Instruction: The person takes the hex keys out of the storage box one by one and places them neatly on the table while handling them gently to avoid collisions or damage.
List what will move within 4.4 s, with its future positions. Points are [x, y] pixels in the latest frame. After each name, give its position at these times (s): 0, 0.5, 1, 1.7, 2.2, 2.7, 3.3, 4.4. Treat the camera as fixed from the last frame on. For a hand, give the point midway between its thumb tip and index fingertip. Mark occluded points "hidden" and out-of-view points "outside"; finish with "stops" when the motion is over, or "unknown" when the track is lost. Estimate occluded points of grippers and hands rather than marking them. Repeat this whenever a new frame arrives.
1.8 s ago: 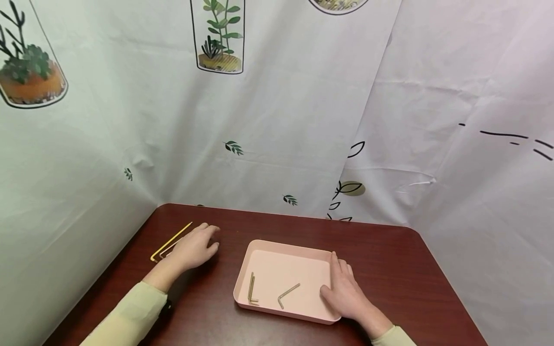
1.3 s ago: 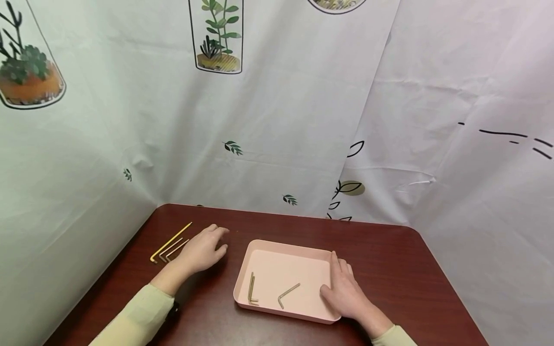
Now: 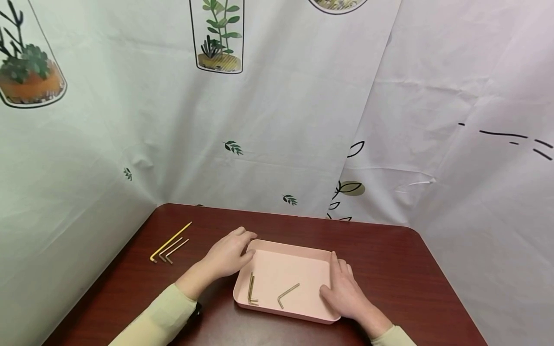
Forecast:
left hand: [250, 247] [260, 253] [269, 260] [280, 271] [286, 281] [288, 290] [282, 295] [284, 298]

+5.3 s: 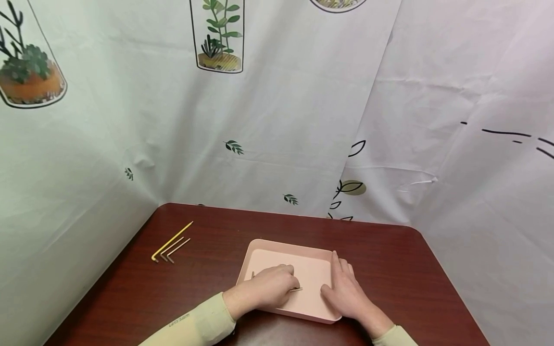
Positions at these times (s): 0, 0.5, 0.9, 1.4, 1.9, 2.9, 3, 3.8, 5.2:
brass hex key: [293, 290] [293, 290] [294, 290] [293, 290] [290, 289] [283, 280] [282, 278] [273, 270] [235, 254]
left hand: [288, 298] [287, 298] [286, 298] [284, 299] [279, 296] [272, 287] [272, 287] [265, 276] [225, 261]

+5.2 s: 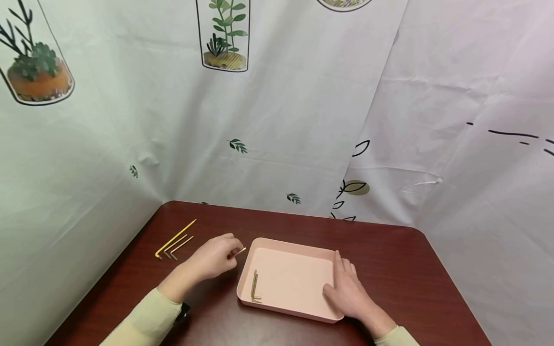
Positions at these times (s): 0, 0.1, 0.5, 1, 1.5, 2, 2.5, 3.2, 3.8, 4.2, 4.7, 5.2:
brass hex key: [238, 253] [234, 253] [225, 251] [215, 247] [210, 244] [203, 244] [199, 243] [195, 243] stops
left hand: [228, 259] [225, 258] [218, 255] [208, 252] [201, 251] [195, 250] [191, 249] [187, 248] stops

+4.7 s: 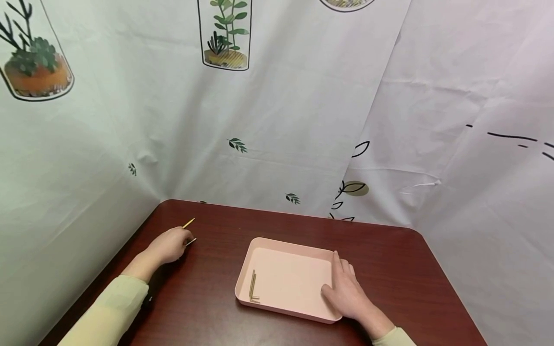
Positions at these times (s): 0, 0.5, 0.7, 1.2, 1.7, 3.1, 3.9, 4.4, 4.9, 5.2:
left hand: [182, 246] [182, 246] [181, 246] [180, 247] [186, 243] [216, 235] [234, 241] [248, 252] [252, 264] [251, 271]

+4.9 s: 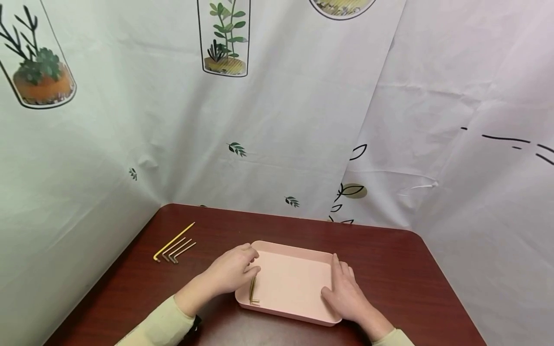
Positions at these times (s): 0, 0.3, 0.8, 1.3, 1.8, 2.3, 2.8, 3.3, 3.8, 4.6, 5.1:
brass hex key: [251, 289] [251, 289] [251, 289] hidden hidden hidden hidden hidden hidden [269, 286] [267, 281]
left hand: [252, 266] [251, 273] [251, 278] [252, 284] [253, 287] [256, 288] stops

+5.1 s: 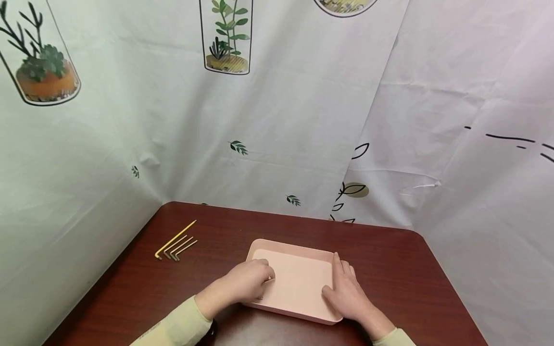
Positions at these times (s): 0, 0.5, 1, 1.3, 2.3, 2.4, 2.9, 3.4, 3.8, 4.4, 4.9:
brass hex key: [268, 280] [267, 274] [267, 271] [266, 269] [261, 263] [262, 263] [259, 261] [255, 260] [250, 258] [237, 254] [233, 253]
left hand: [259, 289] [265, 279] [266, 273] [266, 270] [264, 264] [264, 264] [260, 260] [256, 259] [250, 257] [237, 254] [233, 253]

